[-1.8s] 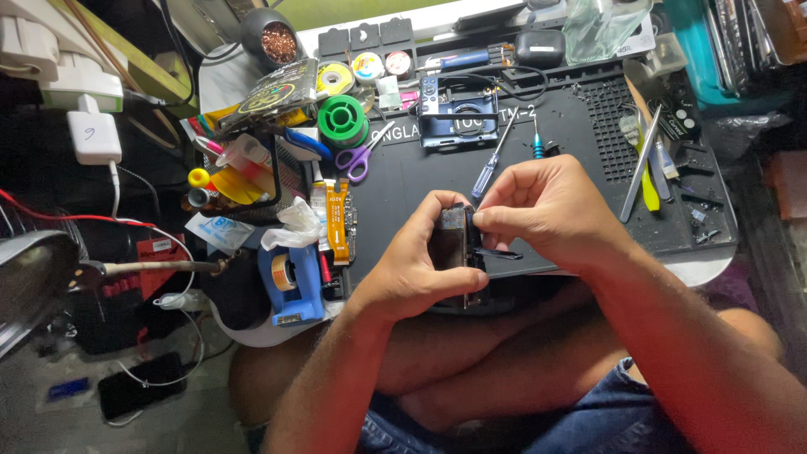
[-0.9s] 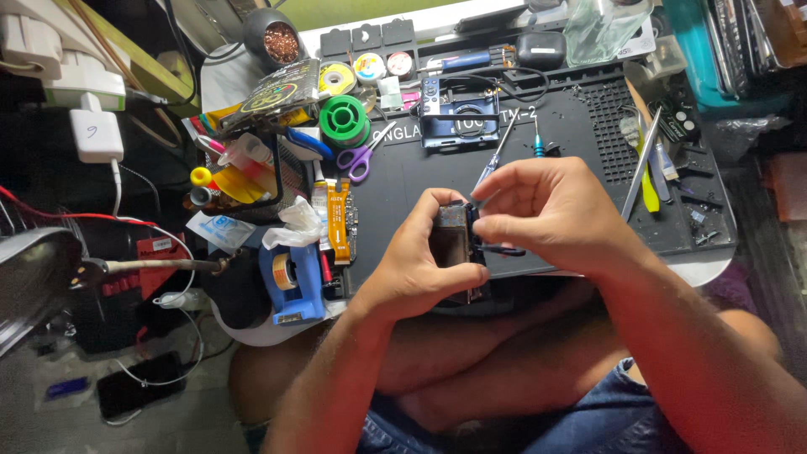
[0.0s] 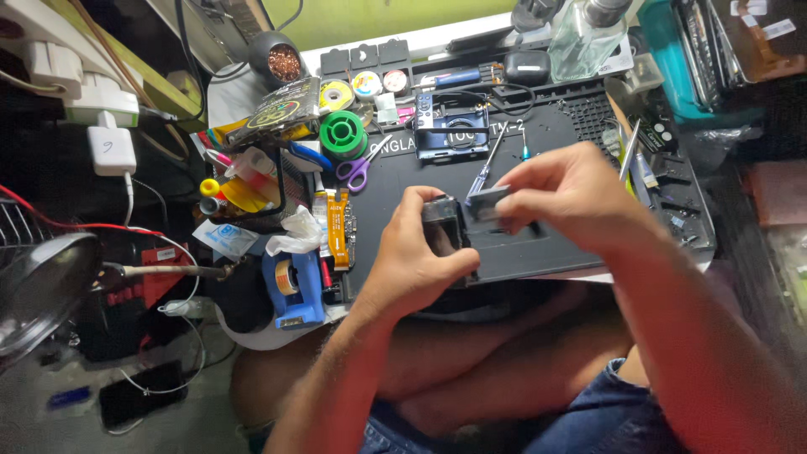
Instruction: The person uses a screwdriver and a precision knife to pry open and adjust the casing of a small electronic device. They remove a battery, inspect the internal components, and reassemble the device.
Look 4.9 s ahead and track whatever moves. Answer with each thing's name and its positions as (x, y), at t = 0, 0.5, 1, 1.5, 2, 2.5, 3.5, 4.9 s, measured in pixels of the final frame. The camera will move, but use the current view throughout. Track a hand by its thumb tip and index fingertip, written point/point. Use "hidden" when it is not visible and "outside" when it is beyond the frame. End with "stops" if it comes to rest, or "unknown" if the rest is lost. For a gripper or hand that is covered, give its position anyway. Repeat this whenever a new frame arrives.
opened compact camera body with LCD screen: (446, 235) (450, 220) (455, 197) (474, 229) (460, 246) (457, 247) (461, 205) (468, 223)
small black Samsung battery: (489, 204) (565, 116) stops
left hand: (474, 257)/(441, 202) (422, 189)/(432, 176) (405, 208)/(416, 167) (472, 277)/(422, 179) (481, 283)/(413, 183) (472, 296)/(422, 214) (464, 252)/(430, 170) (464, 272)/(439, 188)
right hand: (501, 209)/(496, 192) (571, 111)/(570, 115) (459, 241)/(475, 174) (492, 257)/(482, 195) (482, 270)/(478, 217) (472, 272)/(472, 217) (481, 240)/(459, 185) (481, 255)/(461, 195)

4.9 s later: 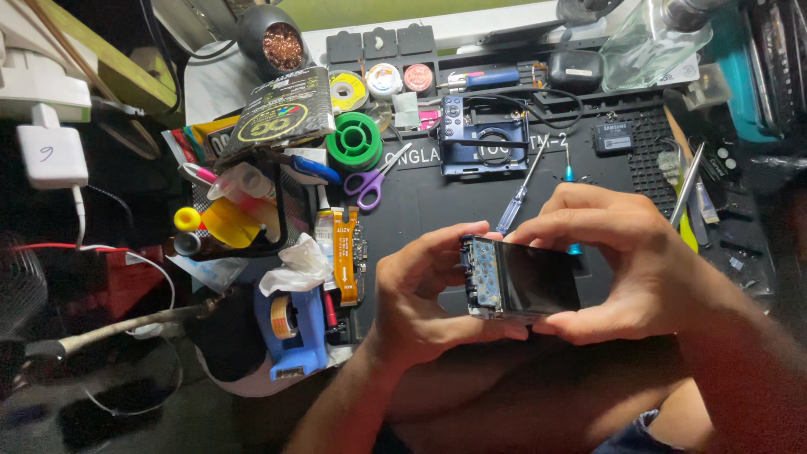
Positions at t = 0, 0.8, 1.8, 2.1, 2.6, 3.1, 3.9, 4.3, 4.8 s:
opened compact camera body with LCD screen: (520, 280) (513, 282) (525, 273) (537, 301) (539, 310) (538, 325) (536, 345) (499, 327) (488, 332)
left hand: (513, 342)/(483, 231) (525, 338)/(479, 238) (518, 333)/(471, 237) (516, 354)/(486, 252) (497, 350)/(510, 248) (476, 347)/(531, 254) (468, 339)/(550, 267) (468, 305)/(552, 248) (466, 316)/(556, 245)
right hand: (534, 320)/(512, 244) (537, 319)/(503, 252) (537, 308)/(530, 239) (571, 351)/(572, 247) (587, 382)/(592, 254) (672, 348)/(608, 285) (713, 407)/(645, 342) (629, 304)/(596, 268) (622, 271)/(584, 236)

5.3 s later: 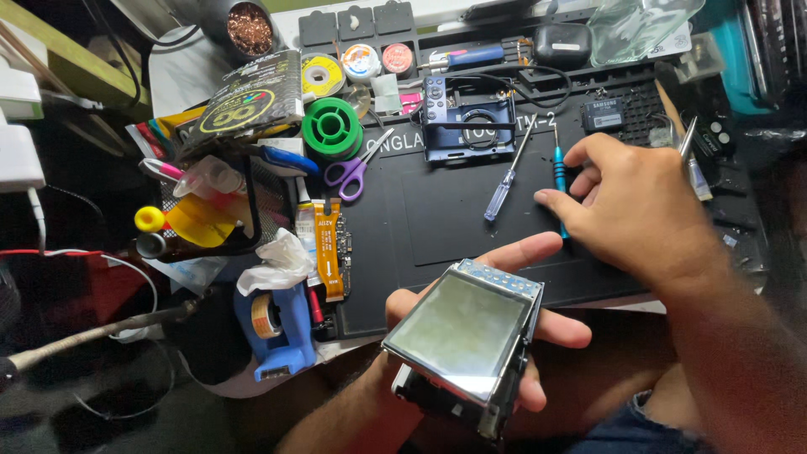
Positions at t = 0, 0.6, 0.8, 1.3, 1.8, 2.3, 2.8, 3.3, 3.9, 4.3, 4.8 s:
opened compact camera body with LCD screen: (467, 343) (458, 336) (460, 333) (479, 305) (486, 268) (475, 255) stops
teal precision screwdriver: (560, 179) (582, 170) (598, 162) (596, 157) (611, 183) (562, 236) (539, 240) (532, 238) (533, 235) (526, 236) (526, 237)
left hand: (415, 312)/(556, 242) (416, 309)/(552, 238) (417, 304)/(548, 233) (443, 289)/(524, 218) (453, 259)/(495, 210) (434, 242)/(474, 199) (442, 242)/(485, 202) (432, 247)/(486, 204) (444, 246)/(486, 204) stops
right hand: (545, 198)/(569, 171) (584, 198)/(591, 162) (617, 181)/(604, 150) (638, 160)/(611, 151) (644, 190)/(628, 198) (578, 231)/(574, 230) (554, 236)/(553, 233) (539, 238)/(542, 234) (542, 231)/(545, 234) (533, 237)/(537, 233) (532, 239)/(536, 234)

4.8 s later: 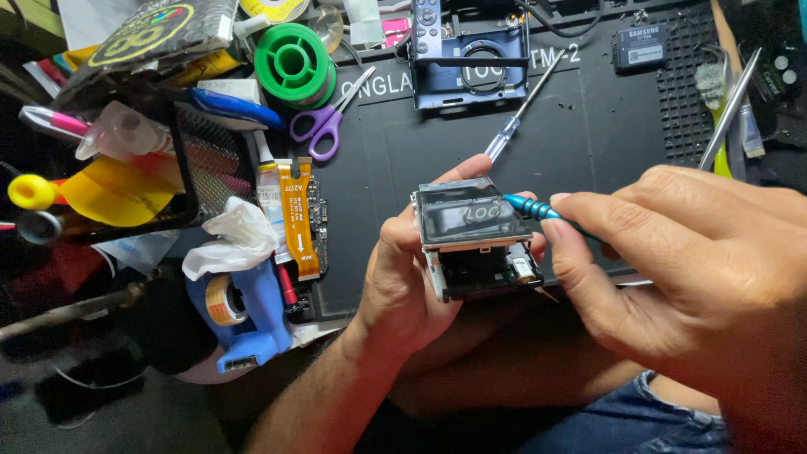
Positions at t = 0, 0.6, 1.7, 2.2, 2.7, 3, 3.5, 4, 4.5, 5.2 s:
opened compact camera body with LCD screen: (477, 236) (465, 239) (493, 269) (491, 265) (494, 272) (493, 270) (488, 265) (486, 263) (481, 260) (464, 205)
teal precision screwdriver: (542, 211) (559, 229) (619, 220) (598, 224) (613, 222) (622, 226) (624, 225) (625, 219) (624, 209) (614, 88)
left hand: (433, 216)/(489, 162) (432, 221)/(489, 161) (481, 269)/(497, 164) (484, 288)/(489, 165) (486, 297)/(491, 171) (487, 292)/(488, 168) (470, 292)/(486, 163) (475, 285)/(481, 160) (467, 290)/(481, 157) (471, 208)/(464, 100)
right hand: (550, 213)/(556, 207) (543, 214)/(549, 218) (615, 210)/(618, 194) (610, 210)/(598, 218) (610, 197)/(598, 174) (604, 212)/(610, 182) (590, 229)/(657, 155) (596, 215)/(645, 162) (589, 207)/(641, 157) (583, 95)/(615, 60)

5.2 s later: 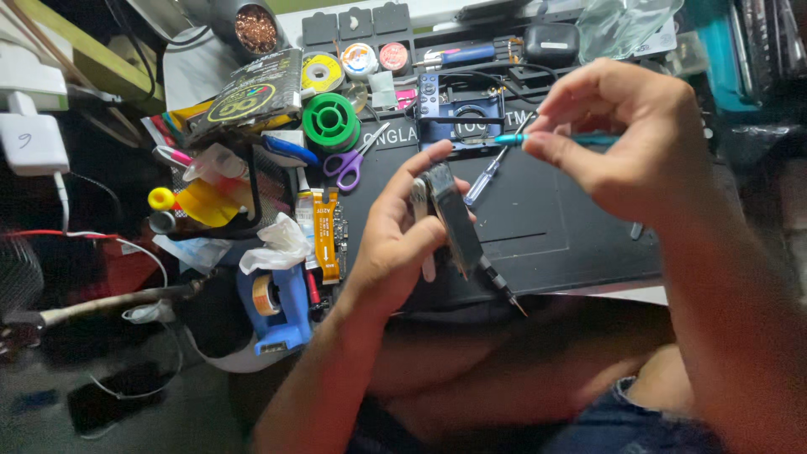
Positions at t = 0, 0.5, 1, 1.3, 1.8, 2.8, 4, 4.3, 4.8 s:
opened compact camera body with LCD screen: (448, 221) (428, 132) (425, 127) (436, 155) (435, 150) (436, 166) (439, 173) stops
teal precision screwdriver: (542, 140) (555, 150) (547, 193) (541, 224) (490, 248) hidden hidden hidden hidden
black and grey precision screwdriver: (496, 279) (496, 279) (530, 160) (550, 91) (490, 199) (565, 84) (547, 118) (545, 120) (515, 117)
left hand: (451, 221)/(447, 149) (424, 145)/(422, 56) (418, 145)/(419, 53) (421, 174)/(445, 89) (415, 172)/(440, 83) (394, 108)/(453, 101) (416, 111)/(465, 115) stops
right hand: (524, 144)/(540, 122) (555, 163)/(568, 146) (522, 265)/(477, 218) (530, 86)/(541, 83) (485, 249)/(504, 227) (566, 76)/(527, 101) (504, 123)/(514, 114) (504, 127)/(518, 117) (492, 92)/(530, 114)

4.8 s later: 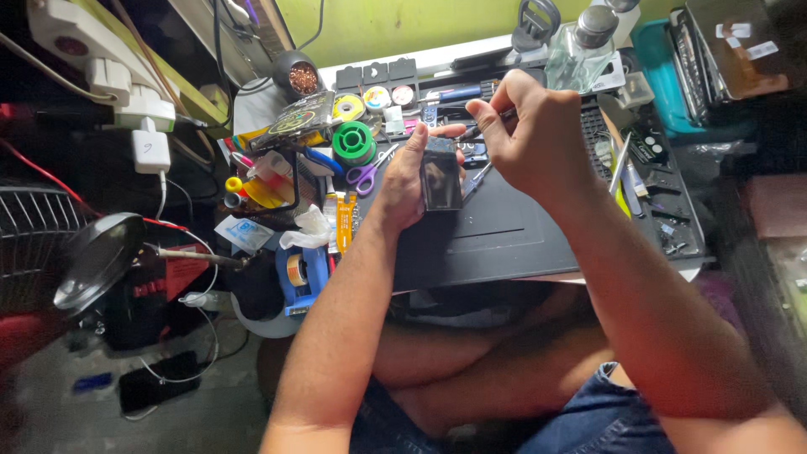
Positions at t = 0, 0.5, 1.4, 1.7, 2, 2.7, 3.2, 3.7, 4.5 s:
right hand: (472, 106)/(501, 121) (472, 106)/(493, 103) (472, 111)/(499, 112) (473, 111)/(499, 111) (476, 112)/(502, 110) (477, 114)/(500, 108) (478, 114)/(503, 108) (467, 126)/(490, 98) (478, 117)/(492, 104)

